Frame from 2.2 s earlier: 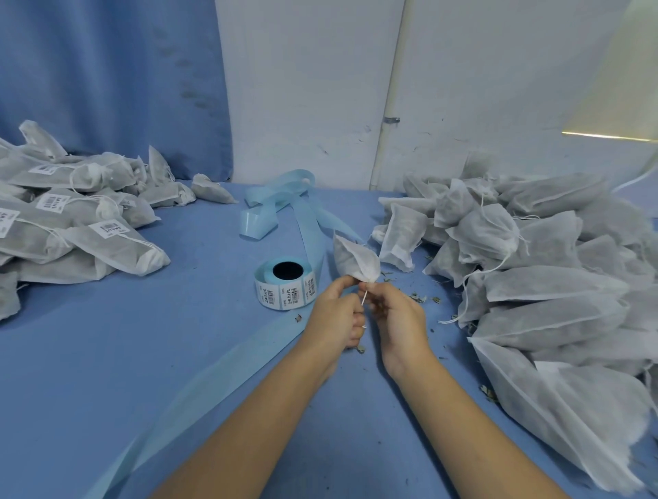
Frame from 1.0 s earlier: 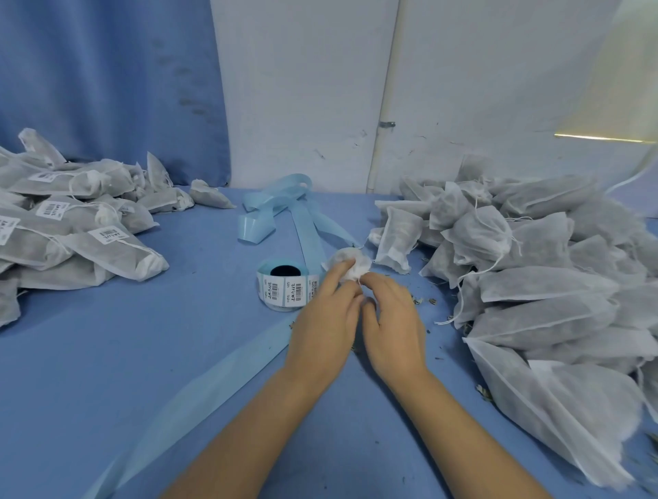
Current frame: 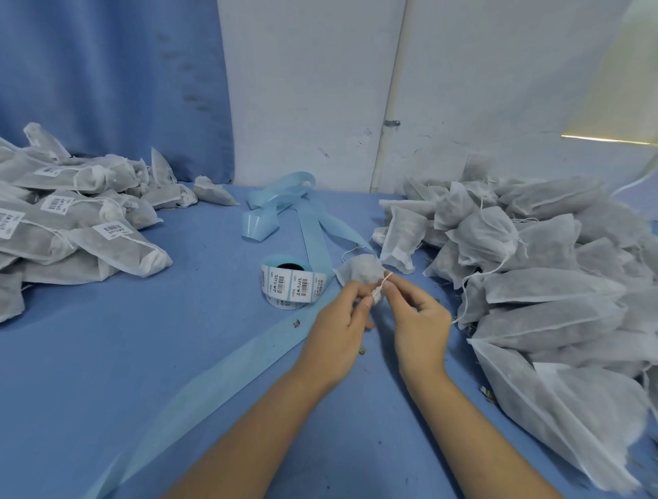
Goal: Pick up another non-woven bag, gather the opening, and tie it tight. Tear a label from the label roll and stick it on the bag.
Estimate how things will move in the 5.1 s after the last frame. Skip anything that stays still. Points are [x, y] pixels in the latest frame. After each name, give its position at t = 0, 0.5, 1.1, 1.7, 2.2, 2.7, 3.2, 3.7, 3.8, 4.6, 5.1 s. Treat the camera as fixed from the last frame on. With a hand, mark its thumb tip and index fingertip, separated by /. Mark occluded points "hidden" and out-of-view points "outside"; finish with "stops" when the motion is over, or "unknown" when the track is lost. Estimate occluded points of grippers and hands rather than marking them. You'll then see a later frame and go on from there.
white non-woven drawstring bag: [361, 272] [359, 275] [366, 272] [371, 273] [366, 274] [363, 273] [366, 281] [339, 275] [338, 279] [330, 268] [333, 273]
left hand: [369, 296]/[379, 303] [335, 275]/[343, 284] [351, 285]/[360, 290] [353, 292]/[359, 297] [348, 292]/[354, 295] [351, 302]/[358, 298] [348, 298]/[357, 269] [310, 266]/[313, 249] [307, 263]/[311, 251] [337, 261]/[312, 253] [338, 267]/[325, 256]
right hand: [386, 283]/[386, 270] [350, 294]/[343, 294] [361, 294]/[360, 297] [371, 290]/[367, 291] [379, 285]/[376, 285] [386, 282]/[382, 284] [402, 288]/[401, 294] [365, 285]/[374, 287] [361, 288]/[368, 289] [342, 294]/[363, 287] [343, 291]/[348, 278]

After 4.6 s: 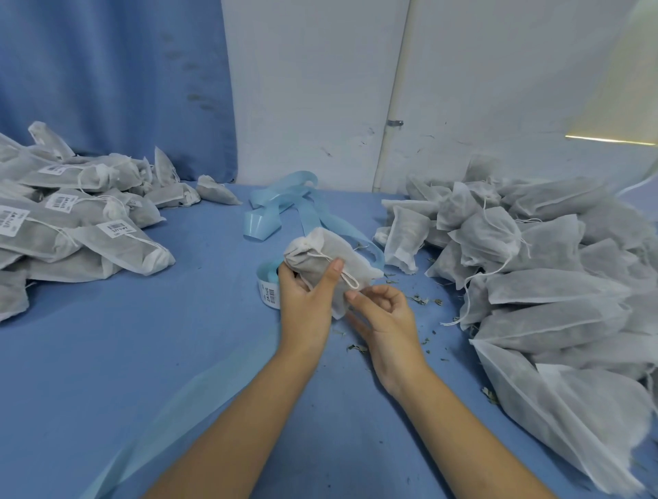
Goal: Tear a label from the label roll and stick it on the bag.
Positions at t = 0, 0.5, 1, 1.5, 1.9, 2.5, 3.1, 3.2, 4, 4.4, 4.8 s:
white non-woven drawstring bag: [332, 268] [335, 273] [307, 295] [289, 313] [293, 314] [303, 312] [326, 331] [326, 333] [325, 336] [318, 314] [319, 282]
blue roll of barcode labels: [269, 284] [269, 284] [281, 280] [294, 276] [295, 276] [288, 275] [267, 286] [267, 286] [268, 285] [263, 281] [252, 283]
white barcode label: hidden hidden hidden hidden hidden [347, 293] [348, 288] [347, 282] [346, 294] [376, 285] [375, 287]
left hand: [339, 260]/[314, 252] [340, 267]/[328, 255] [304, 287]/[303, 267] [276, 307]/[288, 276] [279, 308]/[290, 274] [285, 292]/[299, 302] [314, 313]/[333, 310] [318, 315]/[337, 304] [318, 330]/[344, 311] [308, 311]/[325, 292] [319, 287]/[308, 239]
right hand: [345, 293]/[365, 287] [345, 290]/[350, 278] [342, 305]/[342, 268] [324, 300]/[327, 273] [321, 307]/[325, 272] [366, 286]/[365, 291] [363, 279]/[356, 270] [364, 279]/[367, 257] [353, 287]/[348, 284] [390, 283]/[387, 275] [391, 294]/[399, 266]

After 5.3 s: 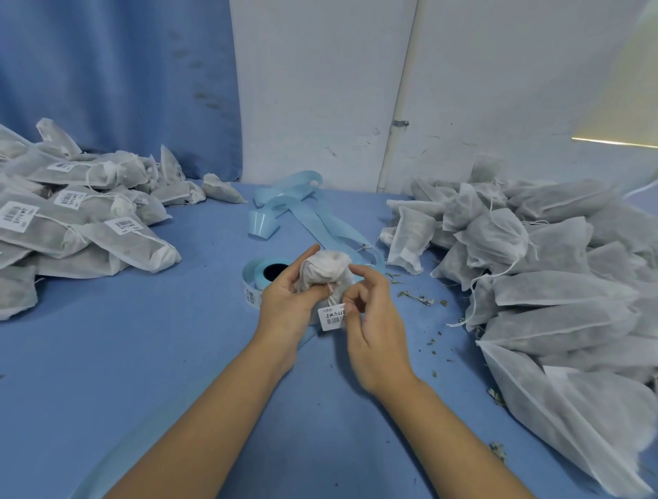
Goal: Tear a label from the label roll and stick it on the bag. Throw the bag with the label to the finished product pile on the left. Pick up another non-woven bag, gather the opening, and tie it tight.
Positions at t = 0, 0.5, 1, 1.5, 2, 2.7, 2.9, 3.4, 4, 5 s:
white non-woven drawstring bag: [325, 281] [328, 279] [332, 280] [343, 271] [340, 268] [335, 261] [330, 258] [58, 163] stops
white non-woven drawstring bag: [411, 239] [411, 239] [411, 239] [411, 239] [411, 239] [411, 239] [411, 239] [411, 239] [411, 237] [373, 277]
white barcode label: [332, 317] [341, 311] [340, 309] [347, 298] [346, 293] [336, 285] [333, 279] [48, 169] stops
left hand: [333, 287]/[321, 245] [337, 280]/[332, 257] [338, 271]/[334, 262] [344, 283]/[351, 282] [339, 277]/[345, 282] [333, 274]/[336, 288] [327, 278]/[327, 282] [316, 256]/[313, 230] [346, 268]/[360, 256] [339, 292]/[350, 268]
right hand: [351, 307]/[345, 268] [326, 306]/[346, 265] [314, 309]/[344, 277] [325, 303]/[342, 288] [355, 279]/[343, 284] [353, 290]/[343, 278] [354, 291]/[347, 280] [372, 298]/[362, 279] [405, 288]/[406, 256] [372, 292]/[364, 283]

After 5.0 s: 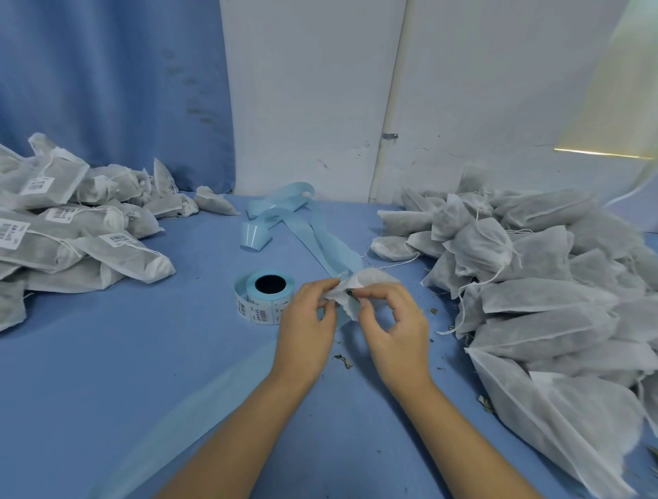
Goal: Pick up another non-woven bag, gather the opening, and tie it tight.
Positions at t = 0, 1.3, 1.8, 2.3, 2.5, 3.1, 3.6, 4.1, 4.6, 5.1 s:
white non-woven drawstring bag: [362, 287] [377, 285] [360, 278] [369, 284] [373, 283] [377, 276] [376, 275] [372, 283] [381, 288] [390, 283]
left hand: [330, 302]/[341, 278] [344, 311]/[347, 308] [341, 301]/[343, 305] [336, 311]/[353, 292] [332, 309]/[344, 279] [313, 304]/[319, 284] [345, 304]/[355, 290] [338, 305]/[351, 289] [348, 316]/[366, 289] [345, 305]/[347, 309]
right hand: [362, 302]/[354, 293] [393, 295]/[397, 270] [358, 291]/[333, 311] [346, 305]/[336, 308] [361, 297]/[353, 295] [374, 293]/[366, 289] [357, 295]/[350, 296] [349, 304]/[343, 305] [351, 305]/[344, 304] [365, 290]/[362, 295]

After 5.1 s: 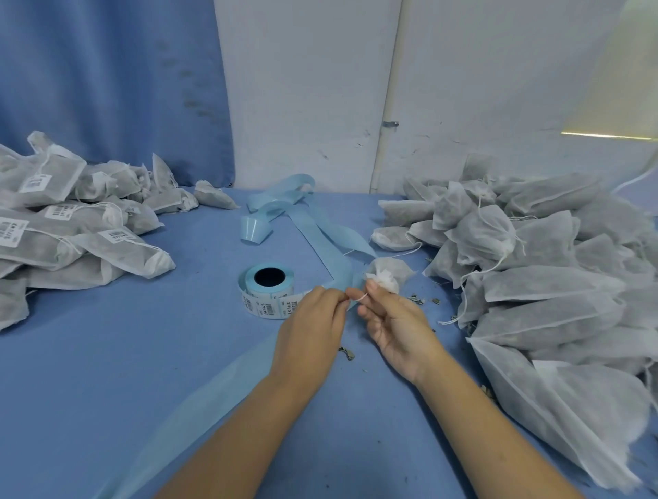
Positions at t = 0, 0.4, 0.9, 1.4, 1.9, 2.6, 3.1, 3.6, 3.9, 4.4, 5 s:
white non-woven drawstring bag: [389, 274] [389, 268] [367, 260] [343, 261] [353, 269] [359, 274] [362, 274] [360, 273] [359, 274] stops
left hand: [344, 296]/[347, 300] [346, 301]/[341, 316] [344, 311]/[337, 318] [351, 298]/[356, 304] [357, 305]/[359, 312] [340, 286]/[349, 289] [340, 286]/[352, 290] [344, 290]/[354, 297] [343, 290]/[351, 295] [342, 290]/[349, 299] [331, 314]/[355, 290]
right hand: [365, 281]/[361, 286] [376, 279]/[371, 279] [375, 283]/[385, 306] [366, 308]/[356, 273] [371, 288]/[364, 273] [346, 299]/[341, 300] [350, 298]/[354, 304] [364, 291]/[361, 291] [364, 286]/[361, 290] [375, 284]/[375, 282] [380, 285]/[383, 290]

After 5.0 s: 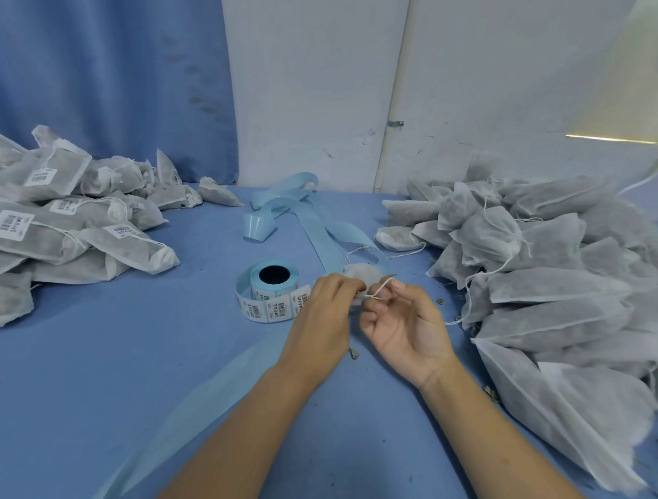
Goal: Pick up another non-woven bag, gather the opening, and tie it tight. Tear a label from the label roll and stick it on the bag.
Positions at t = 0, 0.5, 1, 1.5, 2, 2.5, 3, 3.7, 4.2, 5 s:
white non-woven drawstring bag: [363, 278] [354, 258] [343, 271] [333, 268] [341, 283] [347, 305] [341, 305] [334, 312] [335, 313] [325, 292]
blue roll of barcode labels: [271, 289] [271, 289] [271, 289] [271, 289] [271, 289] [268, 286] [275, 285] [281, 281] [283, 281] [271, 282]
left hand: [336, 312]/[360, 289] [325, 261]/[330, 259] [307, 265]/[319, 239] [346, 266]/[311, 252] [348, 281]/[339, 263] [351, 301]/[346, 297] [345, 305]/[348, 285] [336, 313]/[340, 301] [337, 315]/[343, 299] [333, 292]/[325, 264]
right hand: [387, 284]/[389, 289] [374, 289]/[387, 284] [361, 287]/[370, 287] [350, 286]/[355, 289] [376, 298]/[374, 295] [367, 299]/[365, 296] [380, 290]/[392, 276] [359, 292]/[363, 270] [367, 288]/[363, 282] [385, 295]/[387, 267]

